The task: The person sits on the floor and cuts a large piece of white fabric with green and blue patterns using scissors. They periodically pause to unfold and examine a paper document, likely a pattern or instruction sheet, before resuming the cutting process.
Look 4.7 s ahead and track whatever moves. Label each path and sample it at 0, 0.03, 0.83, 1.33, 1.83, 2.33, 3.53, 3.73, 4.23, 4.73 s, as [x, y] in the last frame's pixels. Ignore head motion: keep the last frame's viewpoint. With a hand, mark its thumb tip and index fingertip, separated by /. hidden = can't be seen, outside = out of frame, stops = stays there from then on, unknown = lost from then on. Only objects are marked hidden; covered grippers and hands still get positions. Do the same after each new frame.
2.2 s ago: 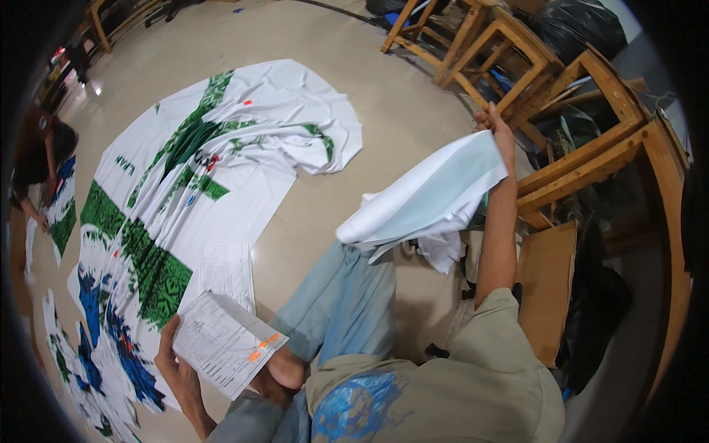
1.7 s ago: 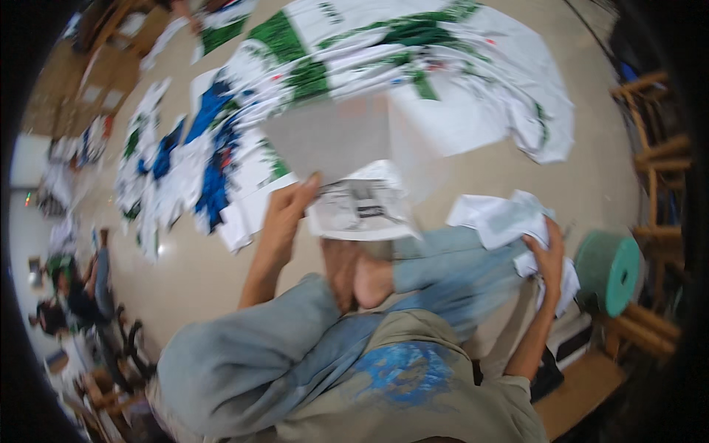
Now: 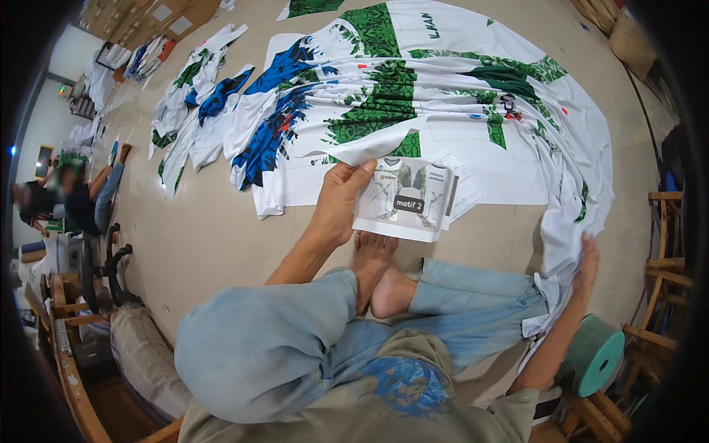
paper document with orange highlights: [403, 199] [401, 199] [392, 200] [371, 199] [371, 194] [370, 195] [369, 195] [380, 195] [405, 204] [408, 198]
small white fabric piece: [561, 253] [566, 250] [558, 270] [563, 262] stops
left hand: [369, 166]/[375, 155] [369, 167]/[374, 155] [370, 190]/[379, 173] [360, 176]/[359, 158] [358, 175]/[355, 156] [357, 176]/[354, 158] [327, 170]/[332, 153] [333, 170]/[335, 154] [336, 170]/[357, 145] [382, 181]/[363, 150]
right hand: [586, 233]/[584, 227] [592, 229]/[589, 222] [587, 312]/[592, 306] [598, 275]/[609, 277] [540, 251]/[543, 251] [540, 251]/[543, 251] [450, 236]/[420, 215] [428, 220]/[410, 216] [452, 217]/[439, 217] [463, 232]/[426, 214]

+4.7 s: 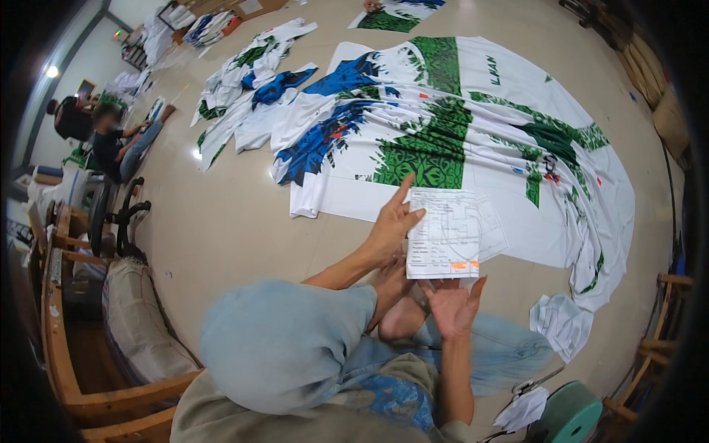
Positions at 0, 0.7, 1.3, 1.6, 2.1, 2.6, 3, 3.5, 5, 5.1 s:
paper document with orange highlights: [443, 234] [454, 246] [460, 253] [462, 245] [472, 247] [476, 245] [475, 251] [549, 317] hidden hidden
left hand: [424, 213]/[411, 178] [421, 239]/[416, 216] [439, 249]/[434, 221] [435, 246]/[433, 221] [440, 248]/[443, 229] [439, 254]/[442, 241] [435, 252]/[441, 246] [414, 280]/[426, 265] [436, 278]/[433, 265] [435, 276]/[431, 265]
right hand: [485, 277]/[455, 252] [453, 261]/[458, 260] [466, 259]/[474, 256] [467, 256]/[470, 253] [480, 261]/[486, 256] [480, 262]/[491, 258] [475, 260]/[478, 264] [553, 328]/[554, 341] [458, 296]/[456, 283] [451, 301]/[447, 289]

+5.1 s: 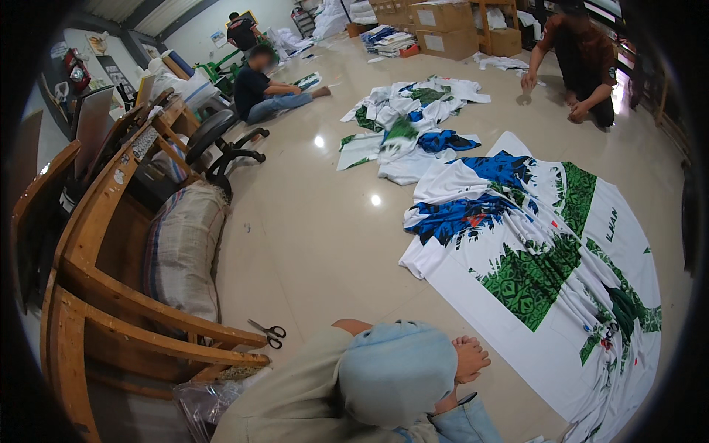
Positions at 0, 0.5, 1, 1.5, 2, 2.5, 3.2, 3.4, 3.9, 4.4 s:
white-handled scissors: hidden hidden hidden hidden [475, 413] [491, 408] stops
right hand: [479, 396]/[482, 385] [453, 397]/[450, 386] [451, 400]/[448, 388] [449, 405]/[446, 393] [479, 425]/[481, 414] [494, 412]/[497, 405] stops

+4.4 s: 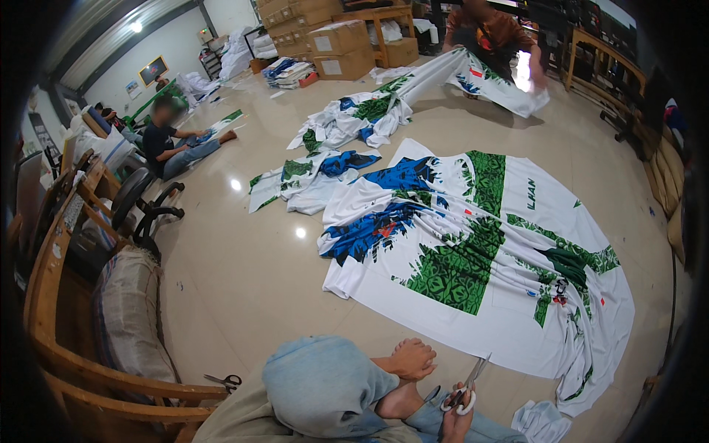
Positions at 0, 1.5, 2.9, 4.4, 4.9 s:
white-handled scissors: [465, 390] [500, 391] stops
right hand: [467, 395]/[466, 385] [492, 400]/[507, 389] stops

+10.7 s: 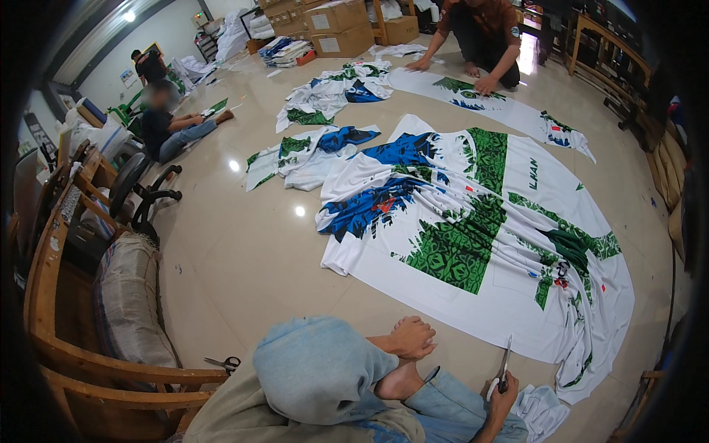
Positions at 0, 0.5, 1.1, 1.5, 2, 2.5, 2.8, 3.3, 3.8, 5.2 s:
white-handled scissors: [503, 373] [500, 374] [458, 379] [458, 377] [463, 377] [455, 371] [452, 359] [450, 352] [452, 350] [462, 334]
left hand: [433, 346]/[425, 339] [430, 344]/[422, 338] [430, 344]/[421, 338] [432, 343]/[423, 339] [433, 344]/[423, 338] [433, 347]/[445, 325] stops
right hand: [497, 383]/[507, 372] [495, 386]/[507, 372] [461, 384]/[465, 370] [467, 383]/[467, 370] [474, 382]/[470, 370] [460, 374]/[463, 363] [447, 363]/[456, 354] [443, 354]/[454, 346] [446, 351]/[456, 345] [455, 335]/[465, 328]

